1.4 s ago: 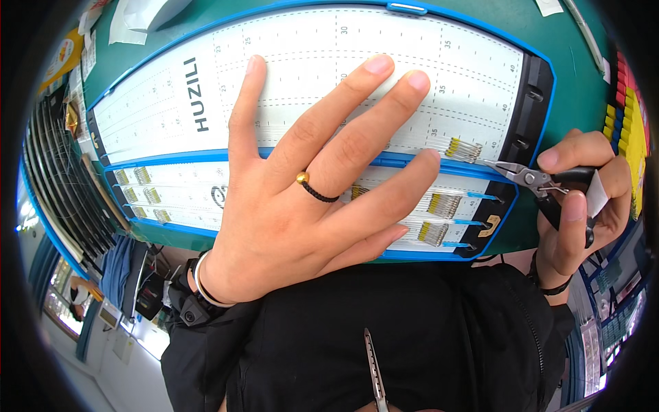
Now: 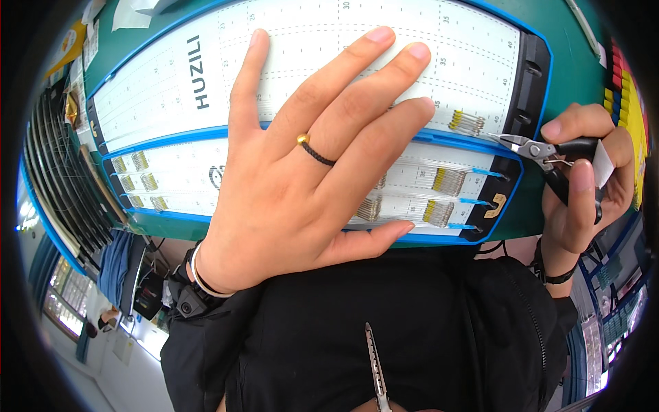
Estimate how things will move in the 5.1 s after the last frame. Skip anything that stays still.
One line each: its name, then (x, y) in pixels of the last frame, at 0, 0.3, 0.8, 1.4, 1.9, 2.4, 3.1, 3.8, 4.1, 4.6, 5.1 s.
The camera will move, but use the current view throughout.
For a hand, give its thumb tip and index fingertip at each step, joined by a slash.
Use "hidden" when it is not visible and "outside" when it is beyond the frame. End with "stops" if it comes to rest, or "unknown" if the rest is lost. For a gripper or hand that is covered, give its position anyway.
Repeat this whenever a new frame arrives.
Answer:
black-handled small pliers: (554, 157) (555, 153) (548, 158) (547, 167) (543, 164) (538, 161) (543, 167) (534, 171) (532, 167) stops
right hand: (577, 163)/(585, 170) (575, 160)/(588, 168) (566, 166)/(586, 182) (567, 173)/(585, 191) (561, 170)/(581, 190) (553, 169)/(580, 186) (556, 181)/(581, 192) (543, 191)/(571, 200) (546, 183)/(570, 194) (553, 170)/(574, 197) (558, 166)/(578, 187)

